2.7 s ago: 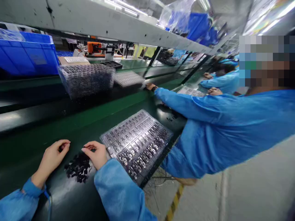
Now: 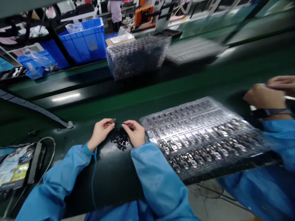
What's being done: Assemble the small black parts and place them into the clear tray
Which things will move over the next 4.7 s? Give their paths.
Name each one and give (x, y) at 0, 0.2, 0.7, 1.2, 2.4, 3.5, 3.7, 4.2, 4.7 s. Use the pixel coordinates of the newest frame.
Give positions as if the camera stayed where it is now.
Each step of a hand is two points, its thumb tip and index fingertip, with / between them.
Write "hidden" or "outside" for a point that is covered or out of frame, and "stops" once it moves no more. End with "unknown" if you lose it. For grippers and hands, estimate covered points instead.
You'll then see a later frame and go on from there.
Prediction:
small circuit board: (113, 121) (114, 123) (118, 127) (118, 127) (114, 127) (188, 143) (182, 141) (179, 150) hidden
small black plastic cap: (123, 124) (120, 125) (118, 126) (119, 126) (115, 127) hidden hidden hidden hidden
left hand: (114, 124)/(113, 121) (116, 126)/(116, 123) (118, 130)/(119, 128) (118, 130)/(120, 128) (115, 130)/(112, 127) (112, 123)/(110, 118) (111, 124)/(110, 118) (111, 124)/(111, 119) (116, 131)/(117, 128)
right hand: (123, 124)/(124, 123) (120, 126)/(123, 124) (119, 127)/(121, 125) (119, 127)/(123, 124) (116, 131)/(117, 126) (194, 146)/(196, 150) (187, 145)/(189, 148) (186, 151)/(188, 153) (134, 144)/(132, 141)

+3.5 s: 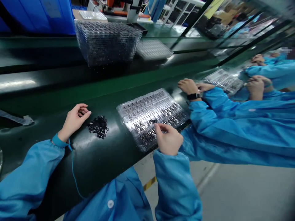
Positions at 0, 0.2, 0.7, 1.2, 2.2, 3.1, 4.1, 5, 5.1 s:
small circuit board: (153, 122) (150, 121) (147, 128) hidden hidden hidden hidden hidden hidden
left hand: (90, 112)/(87, 107) (90, 113)/(87, 108) (89, 114)/(88, 108) (95, 120)/(96, 117) (95, 120)/(95, 119) (93, 112)/(93, 113) stops
right hand: (158, 123)/(158, 126) (153, 123)/(154, 125) (152, 128)/(152, 129) (114, 130)/(112, 128) (102, 111)/(100, 110) (104, 110)/(104, 108) (104, 109)/(104, 108) (107, 107)/(105, 106) (107, 107)/(105, 106)

